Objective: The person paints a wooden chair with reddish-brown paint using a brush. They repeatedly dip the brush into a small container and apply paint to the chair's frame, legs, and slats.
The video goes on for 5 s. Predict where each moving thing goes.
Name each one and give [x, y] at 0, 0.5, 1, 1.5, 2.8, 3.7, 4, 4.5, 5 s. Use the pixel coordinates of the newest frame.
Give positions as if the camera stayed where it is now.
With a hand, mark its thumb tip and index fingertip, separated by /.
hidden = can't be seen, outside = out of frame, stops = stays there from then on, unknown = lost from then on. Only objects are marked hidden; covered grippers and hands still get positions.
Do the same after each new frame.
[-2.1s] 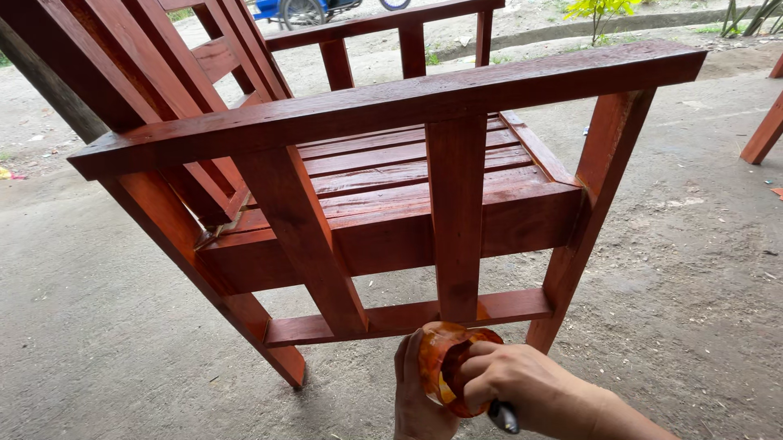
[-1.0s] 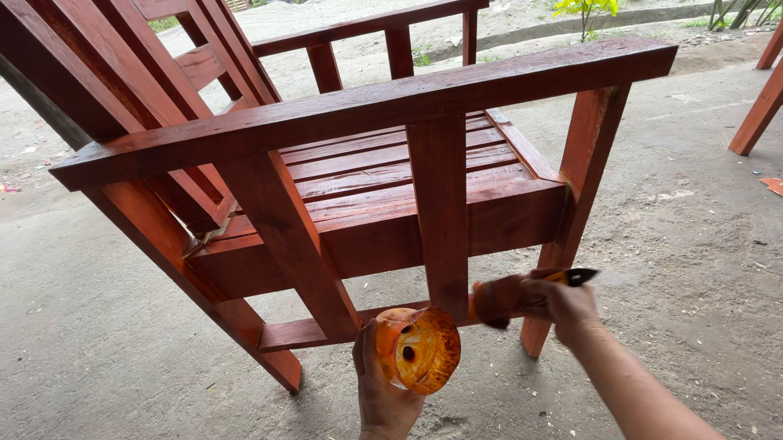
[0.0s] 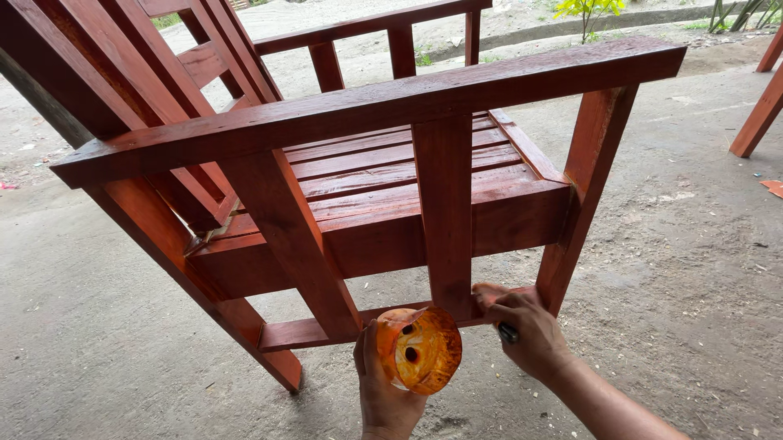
orange-stained plastic paint container: [417, 350] [414, 348] [413, 346] [421, 341] [405, 342] [412, 343] [398, 339] [397, 340] [389, 328]
paintbrush with yellow and black handle: [498, 317] [512, 302] [525, 304] [519, 298] [570, 267] [522, 285] [536, 284] [513, 275] [545, 282]
left hand: [439, 375]/[370, 318] [436, 370]/[365, 314] [434, 371]/[365, 315] [441, 367]/[375, 313] [424, 363]/[355, 316] [433, 366]/[363, 313] [419, 361]/[352, 314] [419, 361]/[349, 312] [409, 348]/[339, 304]
right hand: [497, 311]/[492, 317] [515, 304]/[508, 308] [517, 326]/[519, 318] [511, 304]/[512, 304] [569, 274]/[564, 267] [510, 282]/[511, 278] [526, 286]/[522, 292] [491, 272]/[495, 270] [533, 285]/[531, 291]

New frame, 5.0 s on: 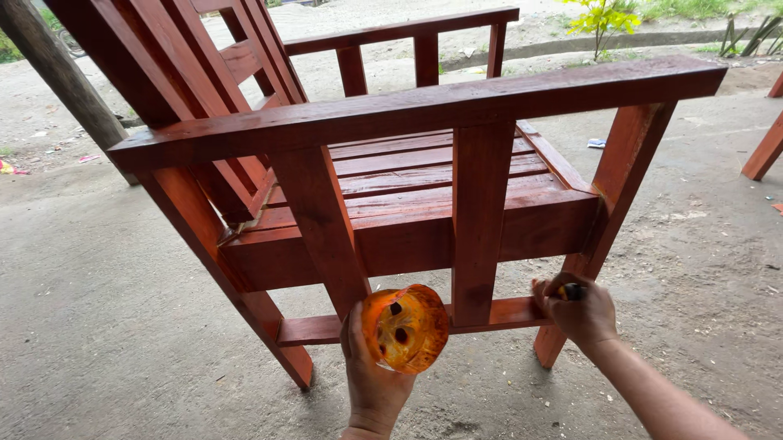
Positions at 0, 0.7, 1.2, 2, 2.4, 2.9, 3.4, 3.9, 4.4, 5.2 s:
orange-stained plastic paint container: [405, 329] [383, 315] [350, 310] [348, 307] [330, 302] [306, 298] [327, 299] [343, 300] [326, 302] [320, 300]
paintbrush with yellow and black handle: [558, 292] [529, 310] [460, 302] [453, 298] [463, 311] [414, 372] [479, 355] [451, 341] [444, 309] [432, 311]
left hand: [423, 351]/[357, 303] [413, 339]/[341, 296] [384, 328]/[301, 298] [382, 328]/[298, 298] [367, 317]/[282, 297] [347, 312]/[263, 297] [368, 313]/[285, 294] [382, 319]/[299, 295] [365, 317]/[281, 297] [362, 316]/[278, 294]
right hand: [545, 295]/[544, 301] [513, 315]/[513, 311] [457, 307]/[452, 316] [447, 295]/[444, 303] [451, 307]/[453, 306] [399, 370]/[400, 369] [470, 356]/[472, 355] [440, 347]/[441, 349] [446, 309]/[441, 324] [434, 301]/[427, 315]

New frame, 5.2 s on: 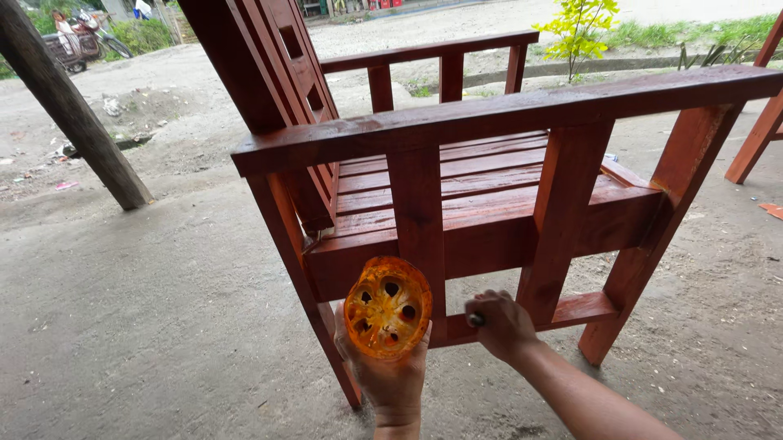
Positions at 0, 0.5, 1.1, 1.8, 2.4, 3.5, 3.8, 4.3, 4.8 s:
orange-stained plastic paint container: [387, 308] [375, 315] [377, 324] [380, 325] [390, 329] [462, 316] [470, 312] [449, 295] [432, 299]
paintbrush with yellow and black handle: [478, 317] [482, 287] [469, 285] [470, 313] [468, 311] [575, 283] [661, 190] [583, 310] outside
left hand: [429, 321]/[344, 304] [414, 329]/[328, 314] [415, 342]/[327, 319] [419, 342]/[331, 318] [430, 345]/[339, 313] [499, 337]/[417, 299] [507, 333]/[428, 298] [490, 315]/[409, 288] [469, 320]/[385, 300]
right hand: [479, 306]/[474, 321] [459, 279]/[462, 279] [443, 285]/[446, 282] [473, 310]/[466, 306] [475, 303]/[464, 302] [566, 294]/[565, 299] [636, 210]/[634, 202] [571, 322]/[568, 331] [763, 118]/[773, 131]

